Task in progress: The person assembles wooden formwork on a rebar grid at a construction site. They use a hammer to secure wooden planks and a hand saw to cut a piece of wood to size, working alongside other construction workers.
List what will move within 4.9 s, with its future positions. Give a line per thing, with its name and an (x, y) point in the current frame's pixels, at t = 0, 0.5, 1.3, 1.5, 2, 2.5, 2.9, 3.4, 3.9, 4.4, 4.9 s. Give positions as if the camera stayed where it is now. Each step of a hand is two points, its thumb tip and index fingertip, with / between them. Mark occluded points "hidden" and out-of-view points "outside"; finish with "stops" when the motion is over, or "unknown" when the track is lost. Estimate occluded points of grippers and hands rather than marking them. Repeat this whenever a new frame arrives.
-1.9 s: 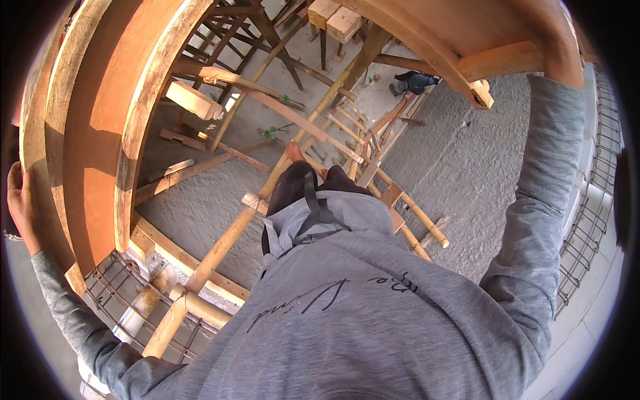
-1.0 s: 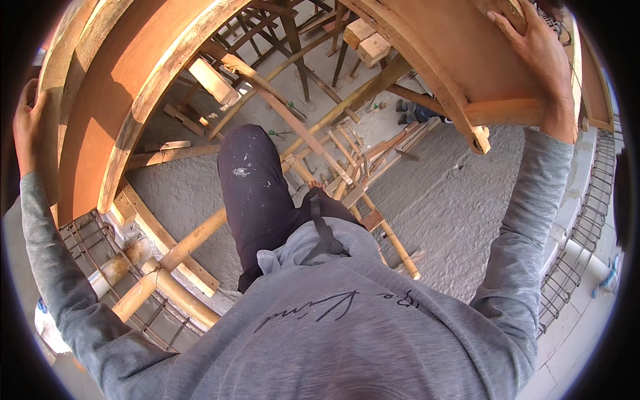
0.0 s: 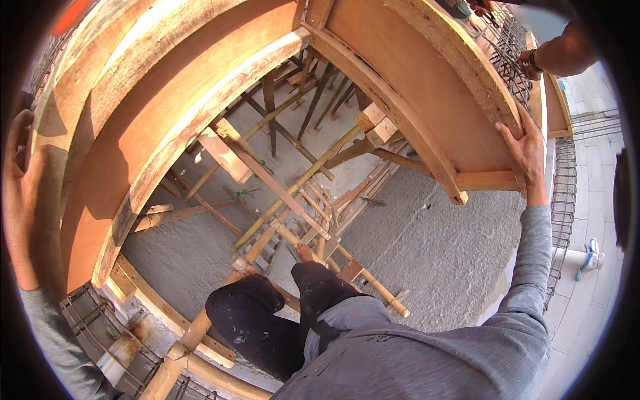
long pale wooden plank: (66, 70) (137, 27) (128, 55) (159, 1) (101, 138) outside (126, 61) (111, 82) (108, 84) (109, 87) (112, 89)
right hand: (499, 124)/(516, 103) (482, 136)/(498, 112) outside unknown

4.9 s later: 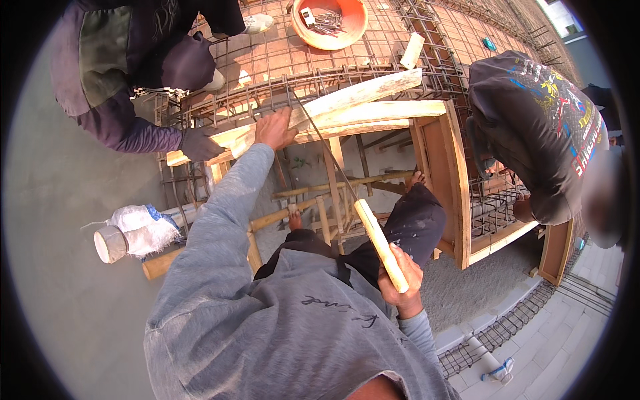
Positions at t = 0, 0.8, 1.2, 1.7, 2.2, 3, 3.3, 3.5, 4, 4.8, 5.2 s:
hand saw with yellow handle: (350, 190) (321, 148) (318, 142) (320, 150) (333, 167) (325, 154) (326, 161) (310, 146) (294, 120) stops
long pale wooden plank: (328, 104) (310, 98) (310, 100) (311, 99) (313, 98) (311, 96) (315, 95) (314, 85) (322, 70) (309, 72) (309, 73)
left hand: (293, 130)/(287, 111) (283, 127)/(273, 111) (286, 124)/(275, 112) (282, 107)/(274, 115) (282, 106)/(274, 116) (280, 108)/(272, 118) (276, 112)/(267, 120) (276, 105)/(256, 114) (293, 105)/(275, 98) (275, 107)/(260, 97) (271, 110)/(257, 99)
right hand: (387, 266)/(393, 243) (362, 213)/(363, 183) (361, 208)/(360, 174) (360, 212)/(359, 182) (368, 229)/(368, 200) (368, 214)/(364, 181) (374, 225)/(373, 193) (359, 218)/(358, 182) (338, 204)/(340, 187) (340, 209)/(343, 202) (340, 206)/(341, 198)

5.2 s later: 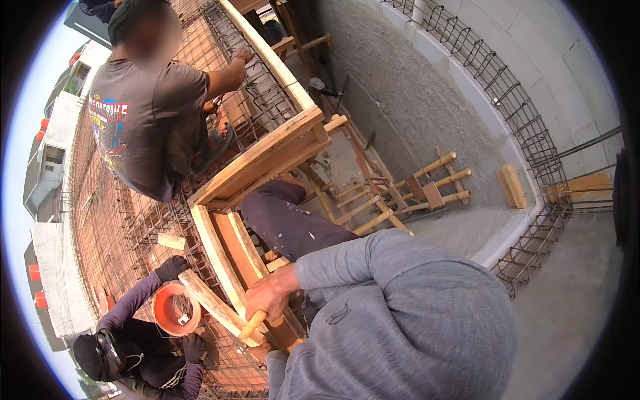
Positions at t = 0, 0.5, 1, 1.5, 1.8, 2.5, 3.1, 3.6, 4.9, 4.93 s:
long pale wooden plank: (221, 311) (221, 312) (222, 315) (224, 315) (224, 314) (230, 318) (240, 320) (232, 314) (244, 318) (245, 318)
left hand: (257, 332)/(253, 340) (261, 337)/(256, 345) (266, 341)/(259, 348) (272, 344)/(263, 351) (273, 344)/(264, 351) (277, 344)/(264, 352) (265, 328)/(256, 339) (247, 339)/(258, 340) (249, 332)/(264, 335) (249, 332)/(264, 335)
right hand: (270, 317)/(265, 317) (272, 318)/(264, 319) (274, 321)/(265, 320) (275, 321)/(268, 320) (274, 319)/(267, 320) (277, 318)/(266, 321) (282, 303)/(256, 311) (277, 313)/(256, 317) (263, 299)/(241, 307) (263, 299)/(241, 306)

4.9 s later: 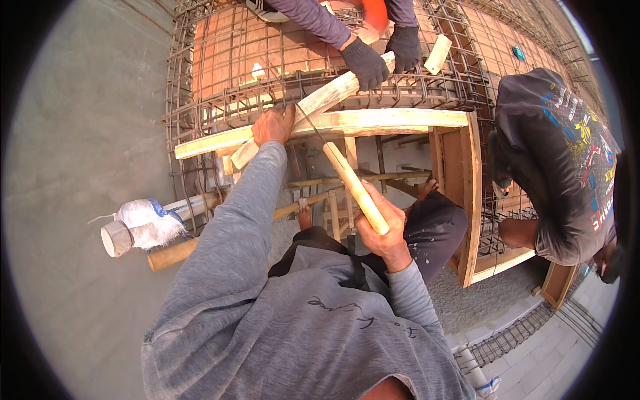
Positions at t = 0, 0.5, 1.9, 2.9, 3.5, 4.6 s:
hand saw with yellow handle: (326, 146) (353, 182) (345, 168) (330, 151) (302, 105) (340, 169)
left hand: (293, 106)/(280, 118) (292, 104)/(281, 115) (301, 130)/(287, 117) stops
right hand: (364, 212)/(366, 180) (389, 243)/(392, 214) (378, 230)/(378, 196) (366, 215)/(366, 182) (344, 185)/(344, 155) (368, 224)/(368, 191)

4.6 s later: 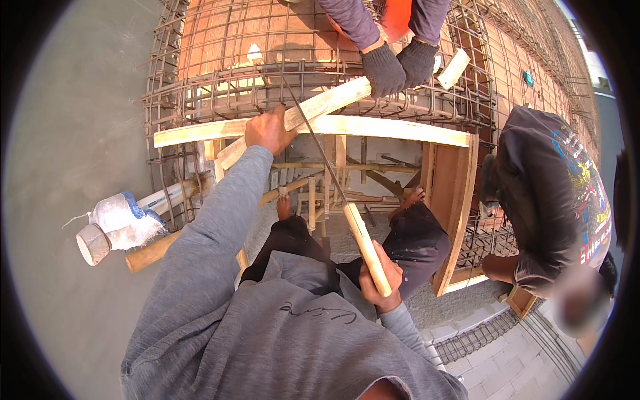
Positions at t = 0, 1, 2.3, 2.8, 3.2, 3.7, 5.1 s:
hand saw with yellow handle: (340, 193) (344, 208) (349, 216) (345, 205) (345, 203) (343, 203) (329, 164)
right hand: (362, 253)/(368, 222) (366, 262)/(370, 235) (365, 270)/(374, 240) (366, 267)/(374, 233) (367, 267)/(375, 236) (368, 265)/(374, 235) (352, 235)/(358, 201)

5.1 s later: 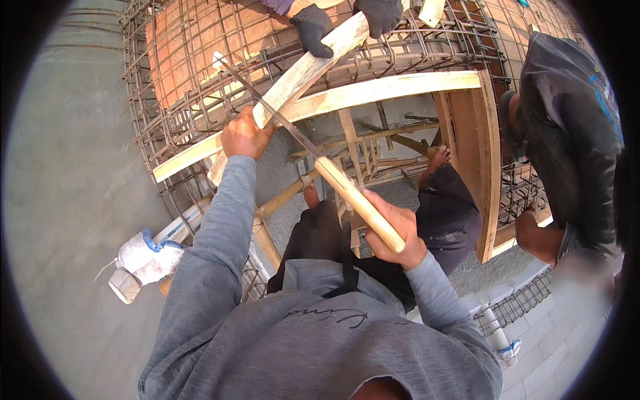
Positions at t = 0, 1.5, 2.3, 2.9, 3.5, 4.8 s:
hand saw with yellow handle: (313, 153) (267, 108) (264, 105) (303, 142) (339, 174) (329, 163)
right hand: (360, 224)/(355, 187) (331, 197)/(327, 154) (340, 189)/(332, 154) (358, 215)/(356, 180) (381, 227)/(378, 200) (371, 218)/(364, 189)

